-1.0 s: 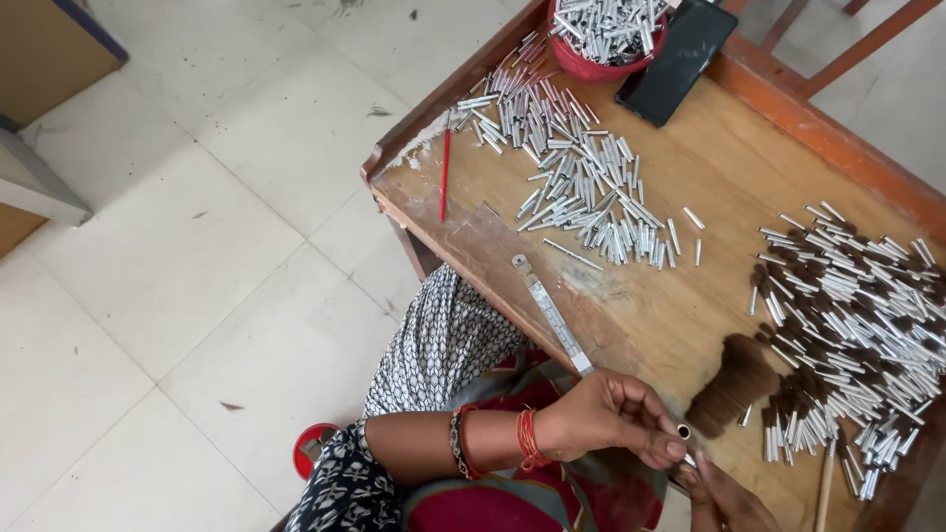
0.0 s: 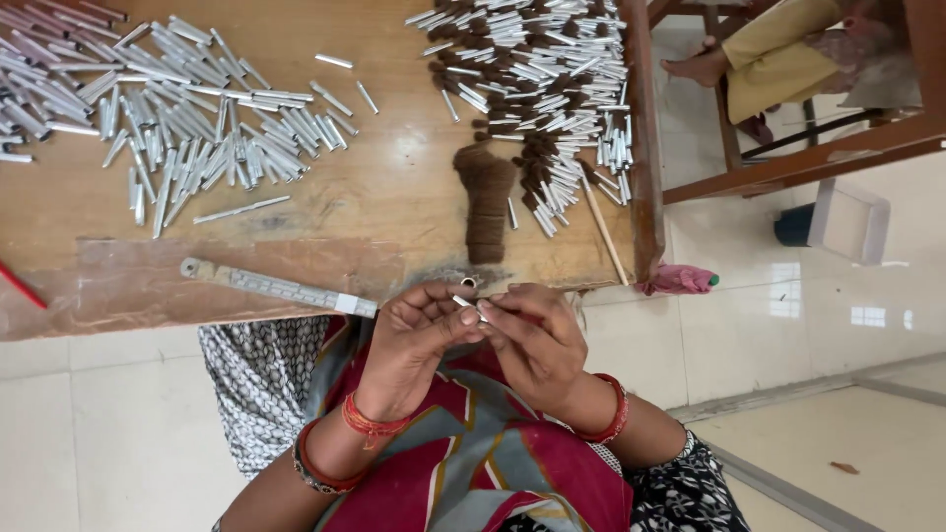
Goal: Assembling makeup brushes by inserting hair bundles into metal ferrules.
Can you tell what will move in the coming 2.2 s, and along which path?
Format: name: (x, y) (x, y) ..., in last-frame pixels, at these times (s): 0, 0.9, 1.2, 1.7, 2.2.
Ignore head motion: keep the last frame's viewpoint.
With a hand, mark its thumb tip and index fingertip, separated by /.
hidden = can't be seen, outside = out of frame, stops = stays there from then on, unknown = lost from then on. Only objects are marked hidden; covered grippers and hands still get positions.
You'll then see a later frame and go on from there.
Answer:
silver ferrule with brown hair: (467, 306) (443, 270) (451, 279) (454, 264) (485, 306)
thin wooden stick: (603, 229) (501, 301) (498, 304) (596, 231) (599, 233)
left hand: (464, 317)/(466, 299) (437, 276)/(438, 262) (449, 287)/(442, 272) (449, 283)/(448, 263) (482, 323)/(482, 305)
right hand: (485, 323)/(487, 305) (525, 318)/(503, 294) (514, 319)/(497, 297) (604, 264)/(592, 222) (498, 311)/(496, 292)

